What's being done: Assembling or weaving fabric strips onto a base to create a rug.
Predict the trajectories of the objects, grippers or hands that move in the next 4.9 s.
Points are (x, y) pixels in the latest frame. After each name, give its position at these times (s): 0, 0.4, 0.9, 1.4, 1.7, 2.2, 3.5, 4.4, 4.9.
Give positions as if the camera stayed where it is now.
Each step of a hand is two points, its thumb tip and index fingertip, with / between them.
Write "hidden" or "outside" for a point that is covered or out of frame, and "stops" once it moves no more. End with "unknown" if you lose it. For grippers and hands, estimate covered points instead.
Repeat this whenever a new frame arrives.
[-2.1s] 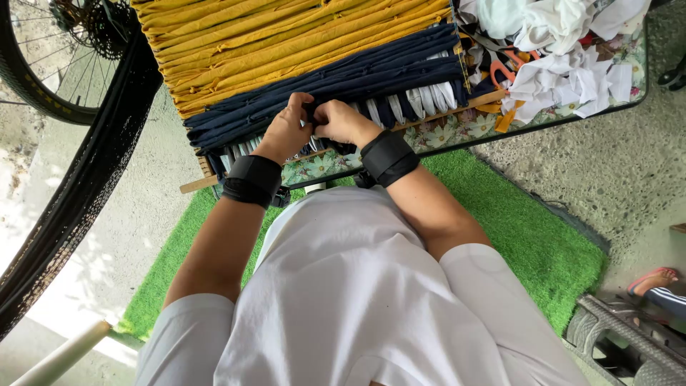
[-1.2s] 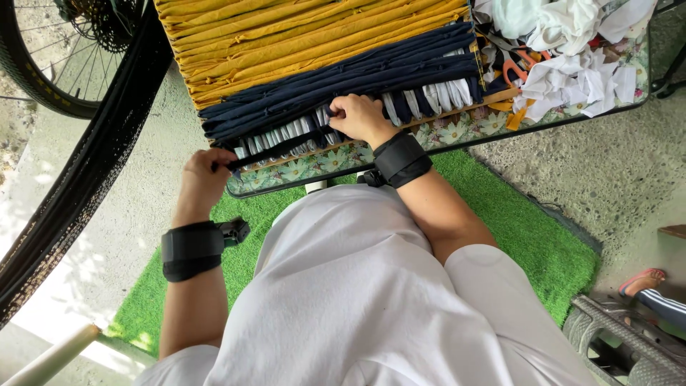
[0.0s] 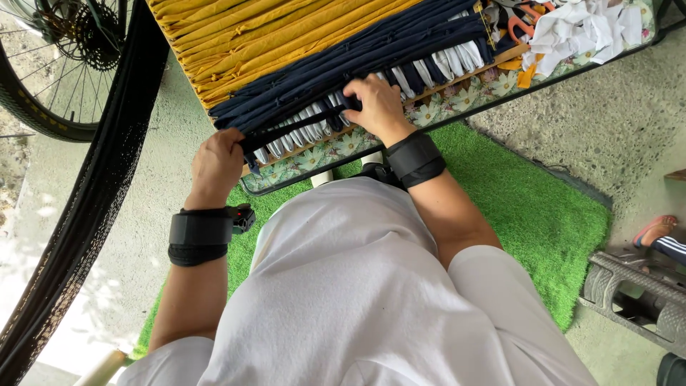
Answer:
dark navy fabric strip: (298, 125) (344, 68) (395, 100) (355, 87) (362, 104) (337, 93) (354, 111) (286, 121) (285, 125)
left hand: (232, 146)/(240, 140) (310, 87)/(314, 89) (338, 107)/(339, 107) (344, 108)/(336, 104) (340, 107)/(345, 99) (342, 110)/(333, 85) (329, 101)/(322, 98) (231, 136)/(229, 130) (231, 146)/(232, 137)
right hand: (345, 114)/(348, 96) (339, 76)/(332, 30) (405, 57)/(414, 63) (350, 90)/(348, 81) (354, 100)/(352, 97) (338, 102)/(340, 107) (348, 94)/(335, 94) (350, 99)/(355, 98) (345, 95)/(345, 88)

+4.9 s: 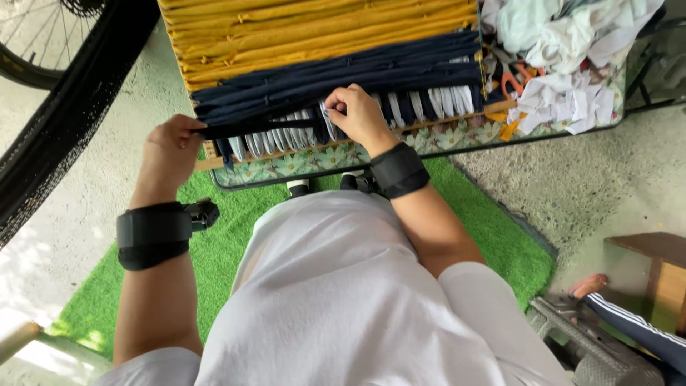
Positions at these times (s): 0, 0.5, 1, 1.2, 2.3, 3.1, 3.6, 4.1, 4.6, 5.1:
dark navy fabric strip: (260, 127) (371, 66) (323, 121) (321, 129) (309, 125) (294, 121) (262, 133) (337, 71) (314, 111) (290, 107)
left hand: (198, 135)/(201, 126) (320, 110)/(326, 111) (303, 114)/(299, 117) (297, 112)/(301, 114) (297, 113)/(303, 116) (285, 123)/(282, 115) (216, 147)/(207, 137) (310, 109)/(308, 107) (292, 114)/(297, 114) (291, 122)/(289, 97)
right hand: (328, 112)/(329, 105) (366, 67)/(373, 59) (310, 102)/(313, 109) (309, 105)/(310, 111) (303, 123)/(308, 123) (311, 118)/(312, 113) (317, 117)/(317, 112) (325, 72)/(336, 62) (309, 100)/(312, 94) (293, 117)/(296, 116)

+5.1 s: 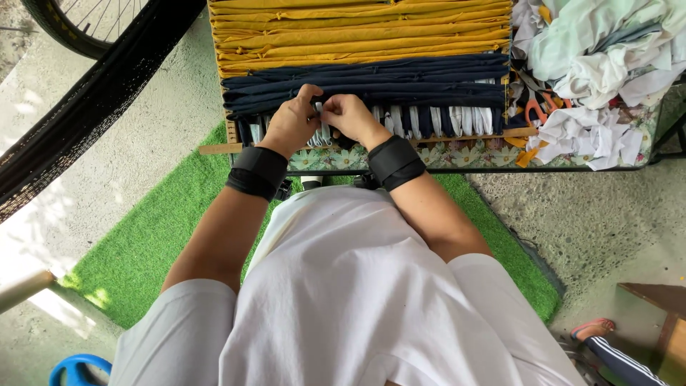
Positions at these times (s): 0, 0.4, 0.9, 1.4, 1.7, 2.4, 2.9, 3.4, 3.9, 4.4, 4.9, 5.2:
dark navy fabric strip: (318, 105) (293, 127) (314, 107) (346, 99) (342, 105) (318, 115) (301, 125) (298, 116) (332, 108) (314, 120) (298, 119) (288, 130)
left hand: (317, 120)/(319, 96) (250, 118)/(257, 118) (297, 102)/(305, 97) (318, 115)/(320, 114) (324, 120)/(315, 112) (312, 113)/(307, 111) (278, 119)/(285, 111) (274, 115)/(281, 113) (312, 117)/(312, 120) (304, 116)/(300, 115) (292, 118)/(292, 109) (254, 123)/(258, 123)
right hand: (320, 115)/(322, 115) (329, 112)/(333, 114) (307, 124)/(315, 99) (346, 102)/(345, 87) (338, 104)/(336, 93) (311, 124)/(321, 123) (323, 119)/(327, 114) (308, 128)/(313, 107) (325, 104)/(327, 102) (318, 120)/(312, 116) (309, 123)/(317, 120) (317, 121)/(322, 119)

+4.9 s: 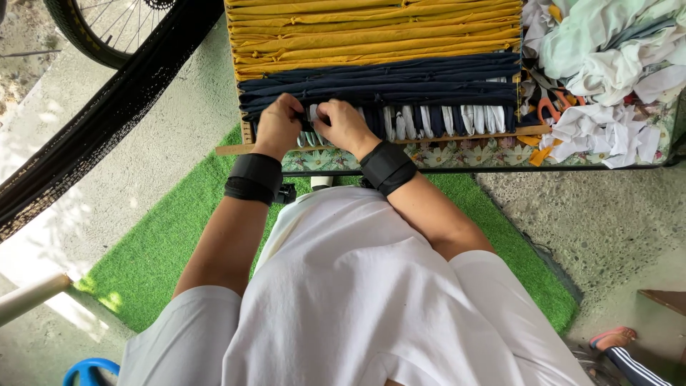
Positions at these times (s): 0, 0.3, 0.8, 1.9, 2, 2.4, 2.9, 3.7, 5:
dark navy fabric strip: (303, 119) (294, 130) (317, 98) (297, 121) (299, 121) (288, 125) (309, 105) (297, 121) (318, 121)
left hand: (298, 117)/(298, 109) (261, 122)/(264, 123) (305, 96)/(306, 100) (305, 127)/(306, 117) (307, 129)/(303, 116) (255, 124)/(265, 119) (302, 103)/(307, 111) (304, 130)/(305, 126) (311, 125)/(305, 122)
right hand: (314, 123)/(322, 119) (323, 120)/(328, 118) (321, 101)/(322, 92) (312, 118)/(308, 117) (309, 121)/(312, 122) (318, 118)/(323, 115) (317, 104)/(318, 97) (309, 127)/(308, 123) (320, 126)/(320, 118)

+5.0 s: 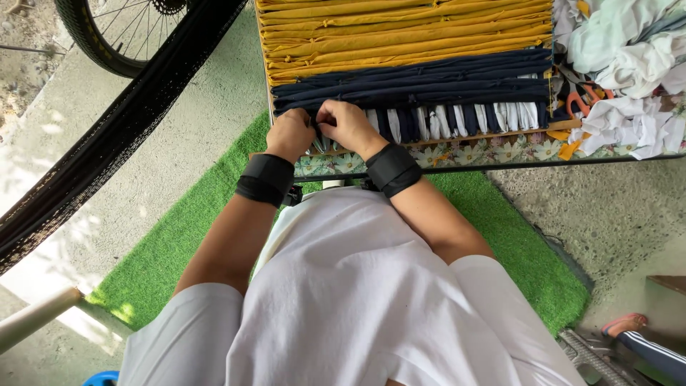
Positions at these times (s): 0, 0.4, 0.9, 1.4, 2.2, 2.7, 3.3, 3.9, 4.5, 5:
dark navy fabric strip: (318, 122) (314, 124) (298, 126) (310, 115) (293, 126) (293, 131) (294, 133) (297, 136) (344, 110) (339, 109)
left hand: (311, 126)/(306, 123) (314, 135)/(313, 127) (287, 124)/(288, 120) (303, 132)/(295, 131) (299, 132)/(292, 125) (291, 136)/(282, 132) (286, 139)/(284, 135) (284, 132)/(283, 128) (322, 138)/(315, 129) (323, 143)/(319, 131)
right hand: (320, 127)/(320, 119) (321, 126)/(318, 123) (298, 133)/(292, 119) (310, 111)/(311, 102) (300, 125)/(301, 120) (298, 127)/(296, 121) (302, 129)/(305, 128) (330, 101)/(323, 96) (372, 142)/(376, 111) (364, 133)/(356, 123)

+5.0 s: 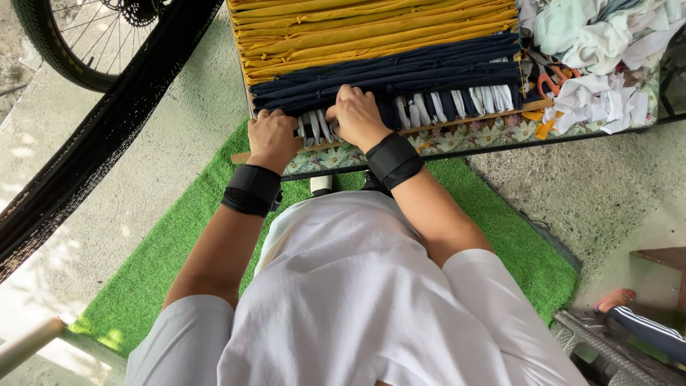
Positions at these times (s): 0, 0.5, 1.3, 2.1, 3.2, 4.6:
dark navy fabric strip: (311, 107) (308, 107) (310, 106) (382, 98) stops
left hand: (299, 143)/(294, 131) (286, 131)/(286, 127) (288, 125)/(292, 123) (355, 121)/(359, 111) (387, 139)/(384, 105) (312, 115)/(310, 115)
right hand: (339, 129)/(329, 120) (342, 116)/(335, 117) (330, 130)/(328, 123) (426, 119)/(427, 111) (418, 132)/(428, 101) (430, 124)/(442, 96)

